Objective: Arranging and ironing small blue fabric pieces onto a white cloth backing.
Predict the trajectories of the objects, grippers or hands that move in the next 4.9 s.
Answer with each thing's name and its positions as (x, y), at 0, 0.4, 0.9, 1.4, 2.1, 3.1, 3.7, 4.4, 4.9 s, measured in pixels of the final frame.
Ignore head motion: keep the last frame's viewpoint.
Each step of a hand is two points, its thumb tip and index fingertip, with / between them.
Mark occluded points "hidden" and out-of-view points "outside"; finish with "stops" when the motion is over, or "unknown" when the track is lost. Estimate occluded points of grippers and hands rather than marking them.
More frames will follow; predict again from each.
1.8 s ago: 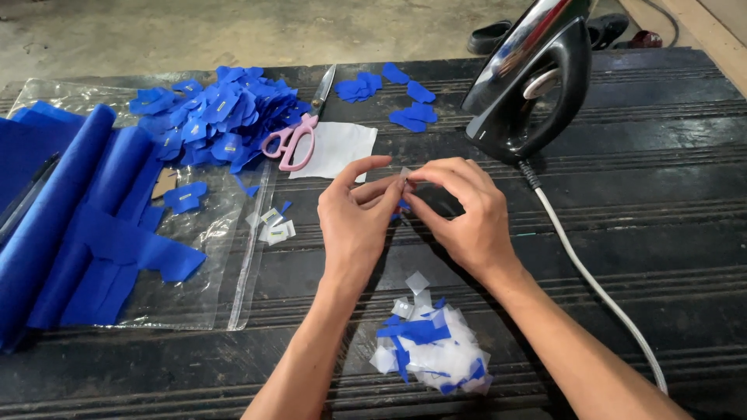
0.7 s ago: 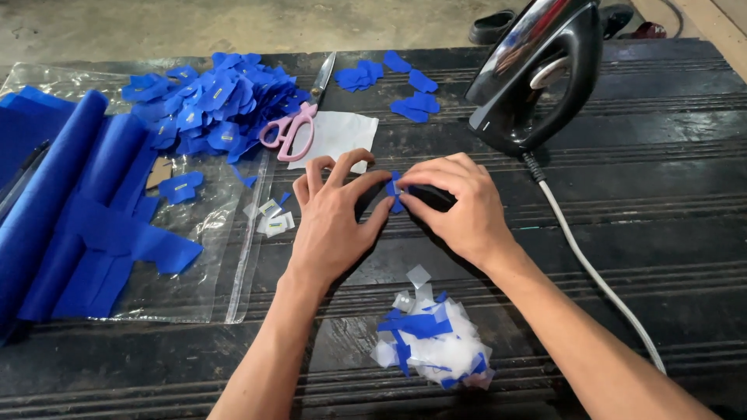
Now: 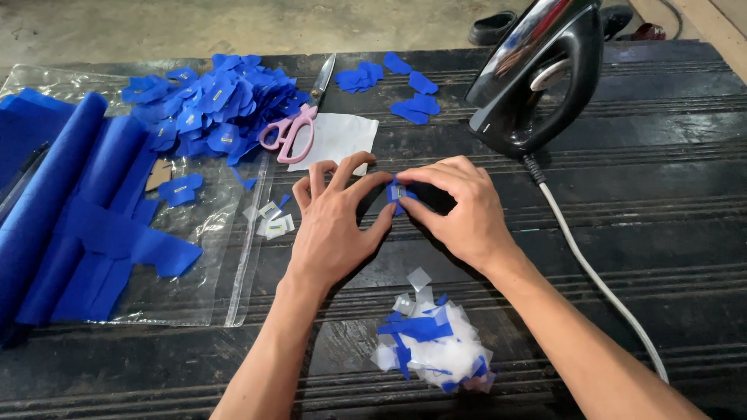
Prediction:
white cloth square: (336, 141) (336, 141) (336, 141) (336, 141) (336, 141) (341, 162) (348, 151) (390, 181) (395, 189)
left hand: (392, 211)/(390, 182) (393, 212)/(389, 184) (393, 211)/(389, 184) (393, 212)/(389, 184) (353, 191)/(347, 145) (363, 188)/(355, 168) (360, 173)/(352, 152) (368, 187)/(358, 186) (368, 189)/(362, 187)
right hand: (402, 198)/(399, 178) (403, 199)/(401, 178) (405, 199)/(403, 175) (405, 199)/(404, 175) (408, 200)/(407, 173) (405, 199)/(407, 175) (425, 169)/(416, 154) (413, 183)/(410, 176) (435, 179)/(427, 173)

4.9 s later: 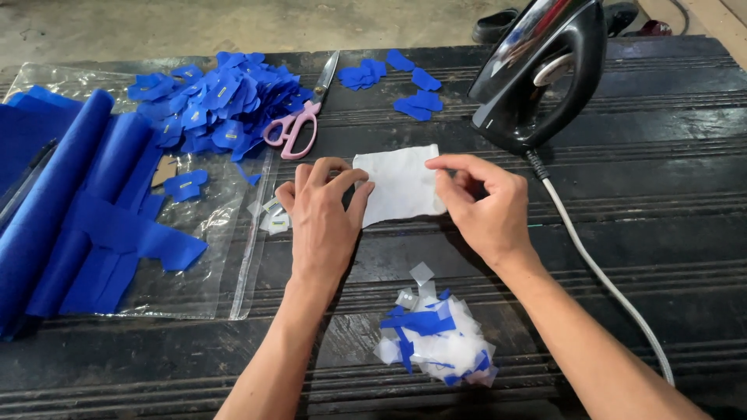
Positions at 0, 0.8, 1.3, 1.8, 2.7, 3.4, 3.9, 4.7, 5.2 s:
black and chrome iron: (542, 66) (544, 57) (512, 62) (487, 168) (503, 209) (504, 203) (509, 202) (542, 63) (532, 51)
left hand: (371, 185)/(365, 183) (371, 186)/(368, 181) (371, 186)/(366, 182) (369, 184)/(368, 183) (369, 184)/(368, 182) (370, 186)/(368, 182) (369, 186)/(368, 182) (367, 182)/(366, 179) (418, 213)/(397, 171)
right hand: (438, 175)/(430, 168) (555, 82)/(589, 93) (528, 40)/(536, 59) (450, 120)/(513, 101) (464, 189)/(517, 160) (473, 190)/(519, 156) (478, 191)/(525, 158) (569, 24)/(579, 58) (563, 41)/(564, 56)

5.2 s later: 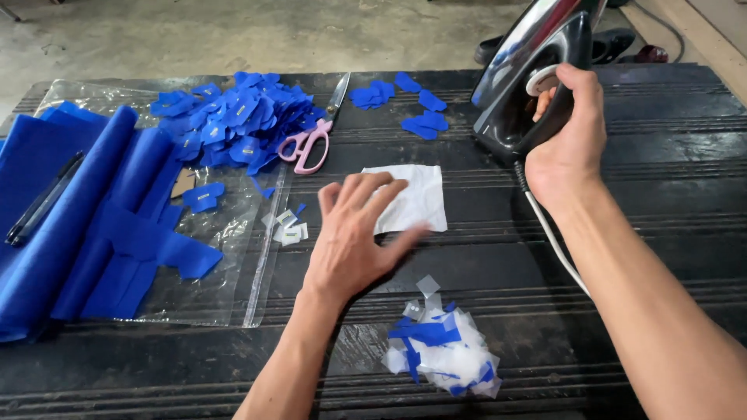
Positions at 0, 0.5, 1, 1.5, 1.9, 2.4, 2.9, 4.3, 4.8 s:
black and chrome iron: (535, 79) (533, 89) (530, 98) stops
white cloth square: (404, 198) (404, 197) (405, 193) (399, 180) (375, 166) (380, 180) (370, 174) (350, 167) (350, 167)
left hand: (428, 227)/(408, 187) (421, 224)/(410, 195) (413, 220)/(407, 206) (397, 192)/(401, 204) (365, 175)/(371, 171) (366, 202)/(384, 197) (379, 203)/(369, 194) (403, 212)/(397, 195) (399, 213)/(399, 195)
right hand: (564, 71)/(564, 84) (558, 85)/(556, 105) (554, 137)/(578, 135) (428, 206)/(420, 205) (415, 211)/(415, 212) (416, 212)/(414, 210) (415, 212)/(411, 210) (410, 215)/(413, 210) (408, 209)/(406, 196)

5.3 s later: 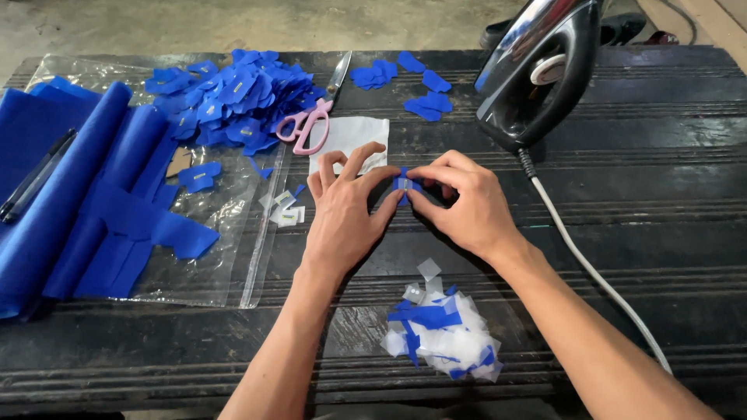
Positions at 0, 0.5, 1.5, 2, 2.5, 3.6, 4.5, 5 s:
clear label transfer film: (405, 183) (404, 185) (427, 251) (429, 264) stops
left hand: (398, 195)/(395, 177) (399, 196)/(395, 176) (397, 200)/(397, 180) (399, 199)/(402, 185) (401, 195)/(395, 152) (402, 191)/(409, 142) (414, 185)/(409, 167) (403, 181)/(405, 179)
right hand: (405, 194)/(408, 176) (405, 193)/(407, 175) (439, 250)/(438, 240) (422, 193)/(415, 156) (405, 191)/(405, 161) (407, 194)/(412, 173) (418, 185)/(421, 171) (425, 170)/(424, 167)

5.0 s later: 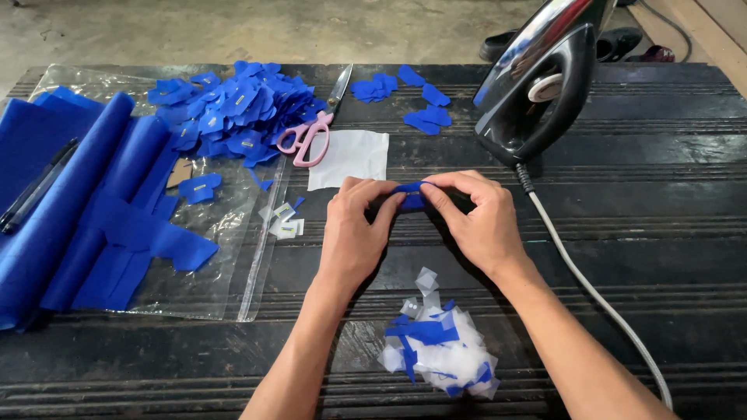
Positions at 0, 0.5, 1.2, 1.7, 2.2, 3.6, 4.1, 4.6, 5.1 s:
small blue fabric piece: (423, 123) (423, 123) (423, 123) (423, 123) (423, 123) (402, 167) (413, 202) (410, 206) (405, 204)
left hand: (402, 195)/(404, 193) (404, 195)/(406, 195) (225, 92)/(191, 116) (390, 185)/(396, 176) (384, 190)/(392, 176) (373, 193)/(396, 170) (385, 208)/(404, 219) (382, 209)/(409, 220) (309, 203)/(305, 186)
right hand: (423, 184)/(422, 181) (415, 193)/(418, 187) (416, 193)/(416, 176) (417, 181)/(407, 169) (405, 173)/(415, 142) (408, 192)/(410, 190) (432, 196)/(427, 193) (428, 200)/(413, 187) (421, 205)/(417, 203)

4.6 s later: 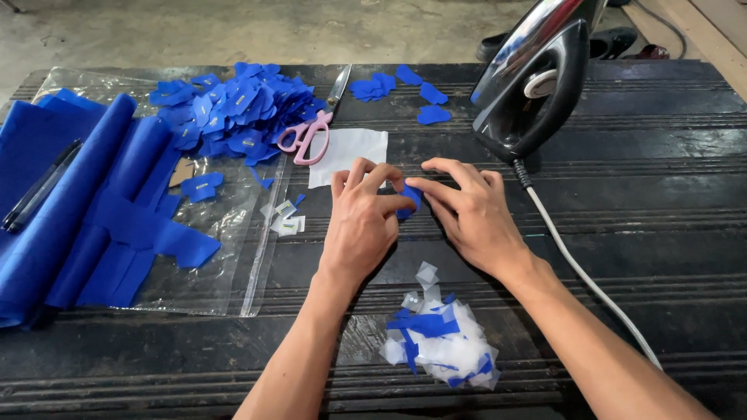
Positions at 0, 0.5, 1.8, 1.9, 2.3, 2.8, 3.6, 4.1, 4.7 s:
left hand: (383, 205)/(409, 215) (310, 200)/(306, 183) (361, 181)/(360, 159) (389, 186)/(391, 165) (408, 189)/(414, 179) (405, 178)/(409, 163) (409, 184)/(414, 178) (391, 177)/(404, 165) (409, 207)/(404, 185)
right hand: (428, 195)/(413, 183) (421, 200)/(417, 198) (421, 196)/(418, 193) (423, 194)/(415, 185) (421, 193)/(419, 183) (426, 185)/(433, 186) (417, 198)/(424, 189) (425, 190)/(429, 183) (418, 196)/(414, 189)

